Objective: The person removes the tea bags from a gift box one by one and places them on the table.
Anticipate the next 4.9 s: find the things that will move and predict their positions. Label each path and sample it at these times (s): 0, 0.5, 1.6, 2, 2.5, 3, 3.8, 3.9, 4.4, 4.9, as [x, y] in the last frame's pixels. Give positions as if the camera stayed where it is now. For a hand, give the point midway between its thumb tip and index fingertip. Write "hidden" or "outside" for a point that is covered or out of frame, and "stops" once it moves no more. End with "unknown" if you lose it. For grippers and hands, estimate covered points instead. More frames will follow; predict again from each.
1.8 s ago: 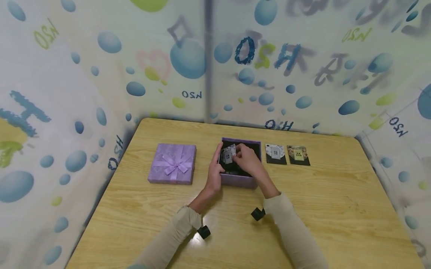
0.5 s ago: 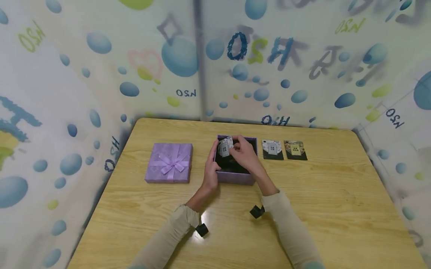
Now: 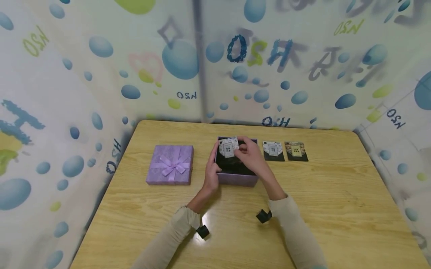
white and black tea bag: [229, 149] [240, 145] [279, 139] [296, 139] [314, 143] [320, 149] stops
right hand: [231, 144] [244, 140] [286, 135] [301, 137] [319, 142] [326, 148] [327, 151] [327, 151] [326, 152] [326, 148]

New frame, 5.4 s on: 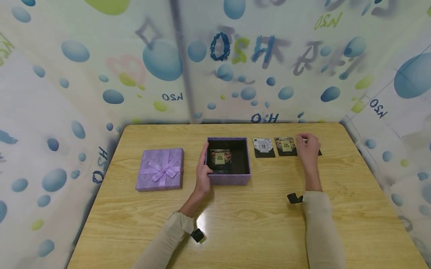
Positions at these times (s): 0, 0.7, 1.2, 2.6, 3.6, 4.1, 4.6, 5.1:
tea bag with yellow-green label: [220, 159] [220, 159] [220, 159] [216, 160] [215, 154] [217, 153] [231, 152] [250, 154]
right hand: [296, 136] [248, 143] [227, 155] [218, 153] [214, 152] [219, 150] [235, 148] [255, 153]

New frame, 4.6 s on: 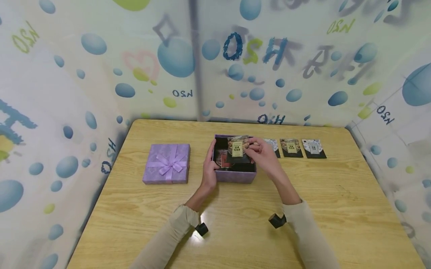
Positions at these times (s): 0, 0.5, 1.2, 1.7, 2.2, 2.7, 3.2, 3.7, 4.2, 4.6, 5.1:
tea bag with yellow-green label: [238, 149] [257, 153] [268, 158] [271, 169] stops
right hand: [243, 147] [261, 152] [272, 156] [276, 165] [277, 171] [278, 172] [278, 172] [280, 169] [261, 157] [248, 153] [229, 151]

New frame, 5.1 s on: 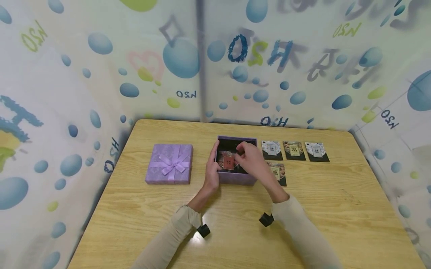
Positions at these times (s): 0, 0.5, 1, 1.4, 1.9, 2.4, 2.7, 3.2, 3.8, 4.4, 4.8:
tea bag with orange label: [228, 162] [228, 162] [228, 161] [227, 160] [226, 160] [226, 161] [227, 157] [234, 154] [247, 154] [259, 154] [265, 155]
right hand: [233, 153] [233, 162] [233, 163] [233, 160] [228, 155] [226, 155] [227, 147] [237, 141] [250, 142] [264, 144] [271, 146]

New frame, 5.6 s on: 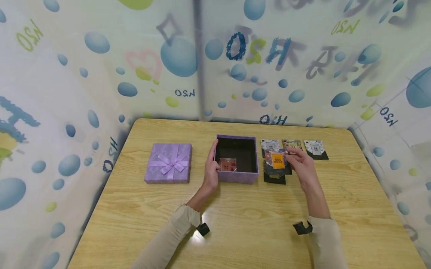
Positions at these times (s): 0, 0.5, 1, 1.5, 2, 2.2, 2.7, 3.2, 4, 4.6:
tea bag with orange label: [278, 161] [290, 167] [300, 172] stops
right hand: [283, 152] [295, 158] [305, 163] [307, 164] [308, 164] [308, 164] [311, 165] [298, 155] [258, 147] [241, 148]

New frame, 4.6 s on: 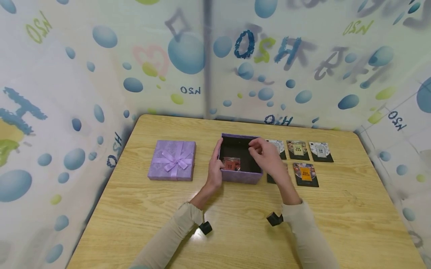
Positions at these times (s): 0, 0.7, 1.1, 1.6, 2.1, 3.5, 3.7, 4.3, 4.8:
tea bag with red label: [232, 164] [232, 164] [230, 161] [230, 160] [229, 158] [233, 151] [234, 150] [236, 149] [240, 149]
right hand: [246, 148] [230, 163] [227, 161] [228, 153] [225, 154] [235, 142] [236, 141] [239, 140] [243, 140]

